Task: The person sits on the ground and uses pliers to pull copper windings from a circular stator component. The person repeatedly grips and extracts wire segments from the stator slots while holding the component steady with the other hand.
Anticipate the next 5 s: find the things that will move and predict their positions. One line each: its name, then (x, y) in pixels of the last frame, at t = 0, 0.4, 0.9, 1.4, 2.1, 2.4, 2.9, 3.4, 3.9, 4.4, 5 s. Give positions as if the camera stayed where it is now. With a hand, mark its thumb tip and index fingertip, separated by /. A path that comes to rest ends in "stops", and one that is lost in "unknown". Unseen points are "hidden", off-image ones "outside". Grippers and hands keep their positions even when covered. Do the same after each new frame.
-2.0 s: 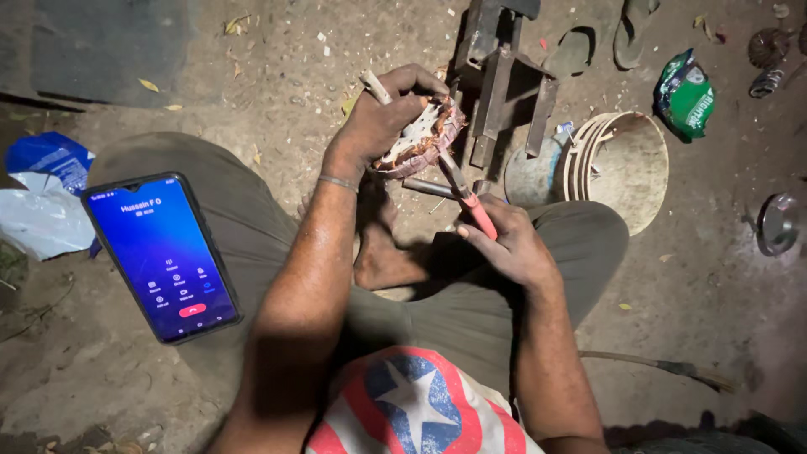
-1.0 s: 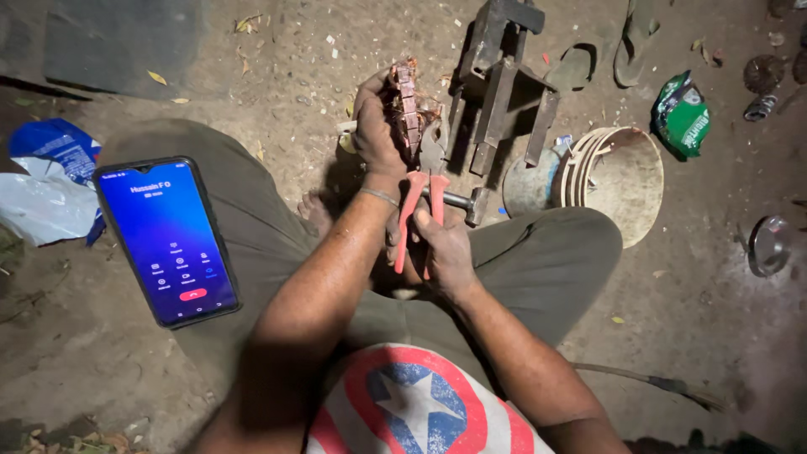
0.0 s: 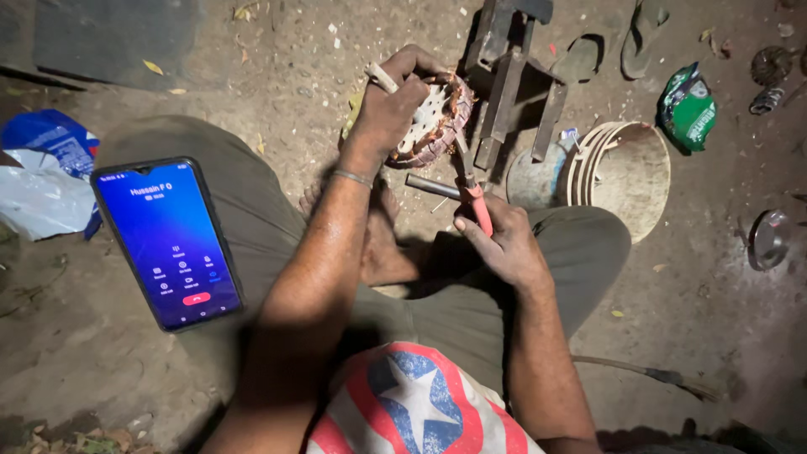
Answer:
circular motor stator with shaft and copper windings: (429, 119) (431, 100) (384, 83) (382, 94) (401, 88) (415, 100) (405, 88) (388, 80) (403, 82) (431, 110) (437, 111)
red-handled pliers: (473, 189) (454, 190) (454, 171) (405, 149) (417, 152) (480, 143) (457, 162) (421, 147) (446, 135) (497, 170) (494, 170)
left hand: (423, 89)/(438, 78) (406, 71)/(417, 48) (343, 69)/(342, 53) (346, 65)/(350, 67) (381, 66)/(392, 50) (396, 66)/(415, 45) (380, 69)/(389, 48) (357, 62)/(364, 45) (371, 64)/(378, 47) (416, 77)/(438, 58) (424, 83)/(439, 68)
right hand: (459, 223)/(469, 210) (455, 223)/(436, 200) (443, 196)/(436, 210) (393, 160)/(411, 164) (408, 170)/(416, 171) (471, 189)/(479, 161) (446, 202)/(447, 180) (414, 166)/(422, 167) (437, 157)/(450, 148) (496, 213)/(499, 191) (492, 206)/(507, 204)

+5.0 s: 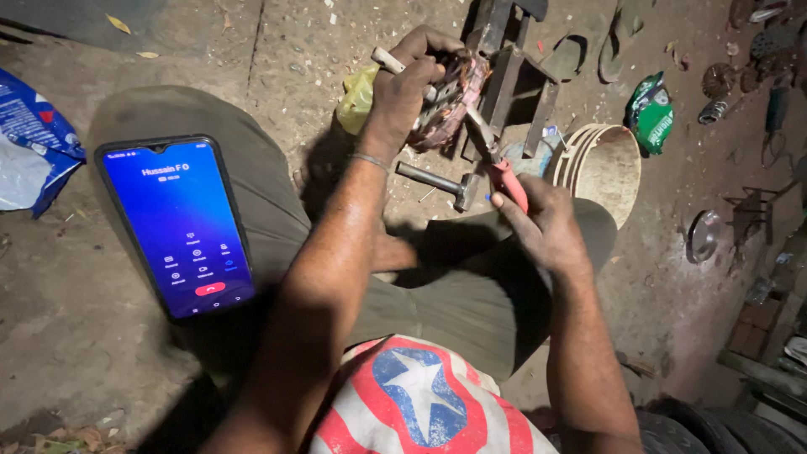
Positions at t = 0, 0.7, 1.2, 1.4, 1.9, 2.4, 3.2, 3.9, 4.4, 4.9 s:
circular motor stator with shaft and copper windings: (445, 101) (396, 60) (419, 81) (421, 78) (416, 89) (411, 85) (409, 64) (427, 65) (494, 76) (454, 76)
red-handled pliers: (497, 164) (461, 140) (423, 152) (439, 147) (452, 157) (456, 149) (447, 142) (459, 139) (513, 145) (476, 159)
left hand: (434, 72)/(450, 58) (358, 39)/(374, 22) (397, 51)/(414, 34) (396, 48)/(412, 26) (399, 58)/(412, 41) (390, 54)/(398, 33) (409, 62)/(363, 17) (432, 74)/(390, 11) (480, 97)/(469, 38) (469, 86)/(443, 71)
right hand: (494, 199)/(506, 197) (454, 165)/(455, 176) (415, 165)/(421, 162) (431, 165)/(432, 158) (446, 194)/(450, 171) (447, 185)/(451, 160) (460, 178)/(432, 164) (457, 174)/(434, 169) (488, 183)/(475, 175) (456, 192)/(451, 181)

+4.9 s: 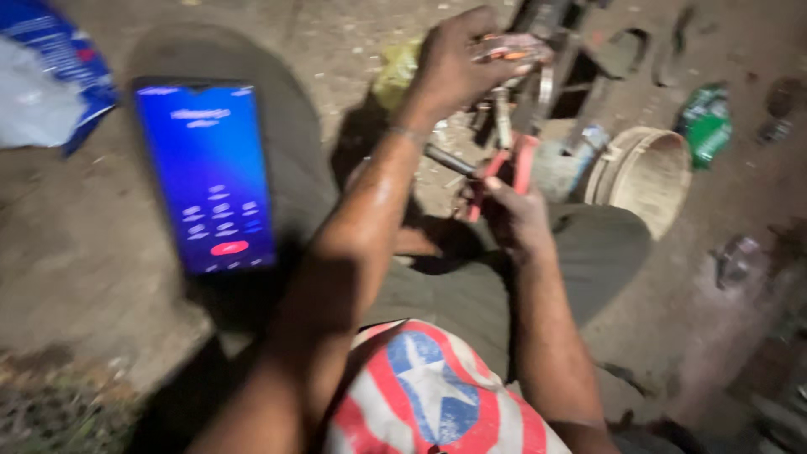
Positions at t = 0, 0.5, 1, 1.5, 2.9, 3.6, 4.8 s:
circular motor stator with shaft and copper windings: (507, 55) (504, 78) (490, 80) (494, 71) (447, 50) (488, 60) (490, 83)
red-handled pliers: (518, 149) (512, 143) (512, 125) (511, 139) (426, 132) (530, 150) (494, 137)
left hand: (522, 68)/(495, 49) (517, 58)/(502, 41) (499, 48)/(478, 48) (494, 51)/(481, 37) (432, 1)/(420, 7) (498, 38)/(479, 18) (502, 67)/(488, 52)
right hand: (491, 181)/(486, 169) (477, 161)/(490, 159) (499, 158)/(529, 146) (483, 165)/(513, 163) (432, 155)/(437, 141) (513, 191)/(498, 165) (463, 165)/(471, 171)

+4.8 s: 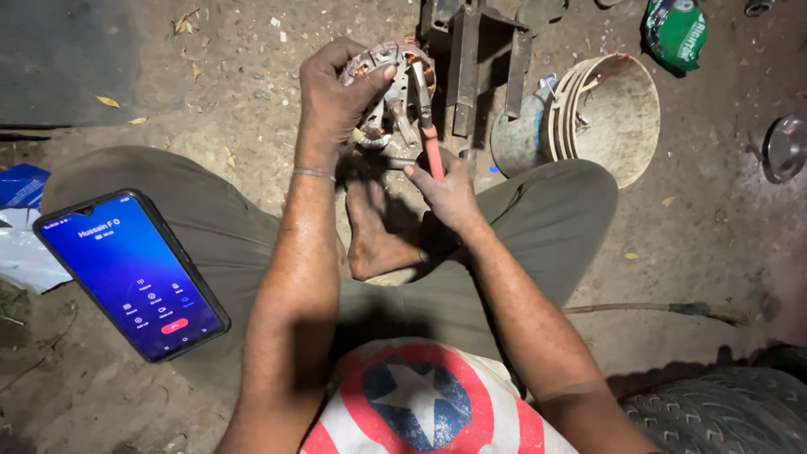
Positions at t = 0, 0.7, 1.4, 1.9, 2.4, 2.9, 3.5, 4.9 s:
circular motor stator with shaft and copper windings: (391, 88) (391, 101) (391, 79) (384, 79) (381, 58) (385, 64) (375, 76) (360, 57)
left hand: (394, 71)/(377, 63) (387, 71)/(369, 69) (392, 66)/(388, 44) (384, 63)/(377, 47) (386, 59)/(377, 41) (390, 67)/(384, 48) (365, 56)/(346, 41) (349, 36)/(336, 28)
right hand: (409, 168)/(422, 170) (440, 157)/(461, 138) (417, 163)/(417, 150) (425, 168)/(430, 138) (428, 169)/(420, 145) (429, 154)/(423, 159) (414, 161)/(419, 174) (445, 175)/(444, 148)

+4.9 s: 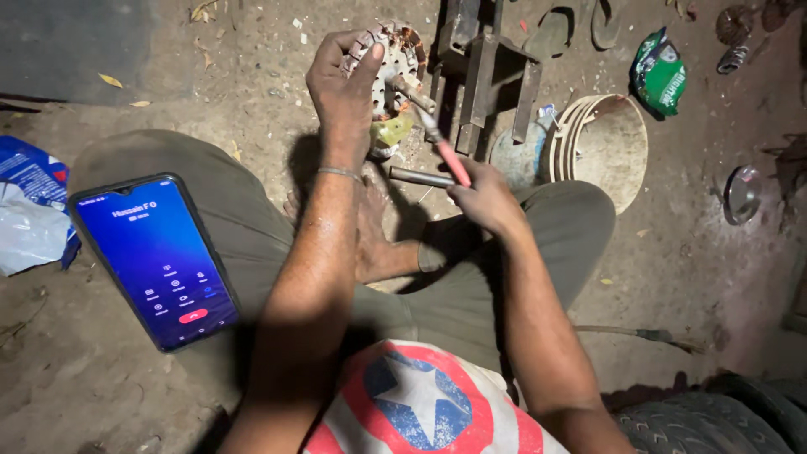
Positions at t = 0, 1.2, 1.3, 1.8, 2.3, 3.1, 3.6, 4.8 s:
circular motor stator with shaft and copper windings: (388, 69) (401, 91) (401, 91) (368, 76) (383, 80) (399, 69) (416, 98) (431, 107)
red-handled pliers: (443, 146) (439, 144) (440, 144) (432, 174) (395, 153) (458, 166) (458, 157) (454, 149)
left hand: (381, 49)/(369, 39) (406, 73)/(392, 50) (406, 72)/(392, 49) (340, 52)/(327, 50) (355, 44)/(344, 47) (393, 50)/(382, 39) (419, 79)/(410, 63) (438, 89)/(426, 74)
right hand: (452, 190)/(452, 164) (429, 174)/(434, 177) (431, 172)/(434, 179) (427, 203)/(430, 207) (396, 179)/(407, 183) (467, 216)/(443, 185) (484, 204)/(444, 177) (436, 191)/(450, 171)

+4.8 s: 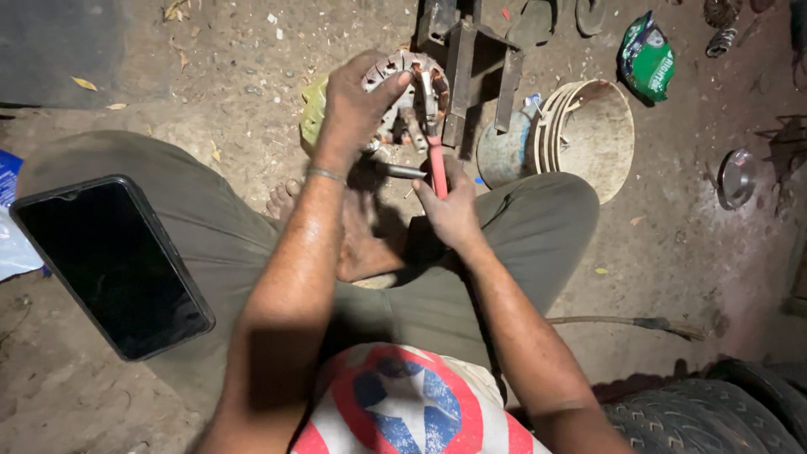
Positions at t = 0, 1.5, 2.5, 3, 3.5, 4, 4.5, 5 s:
circular motor stator with shaft and copper windings: (406, 98) (343, 61) (385, 78) (390, 70) (392, 83) (391, 76) (401, 99) (403, 88)
red-handled pliers: (434, 141) (365, 137) (423, 138) (441, 137) (431, 138) (424, 141) (434, 141) (438, 138)
left hand: (411, 80)/(399, 65) (316, 33)/(314, 31) (382, 66)/(368, 61) (393, 76)/(378, 68) (405, 93)/(394, 62) (400, 83)/(403, 54) (401, 80)/(388, 74) (401, 71)/(396, 66)
right hand: (418, 184)/(431, 163) (381, 162)/(384, 150) (443, 187)/(418, 155) (458, 177)/(430, 153) (424, 198)/(414, 189) (421, 191)/(406, 179) (431, 171)/(443, 153) (421, 164)/(429, 151)

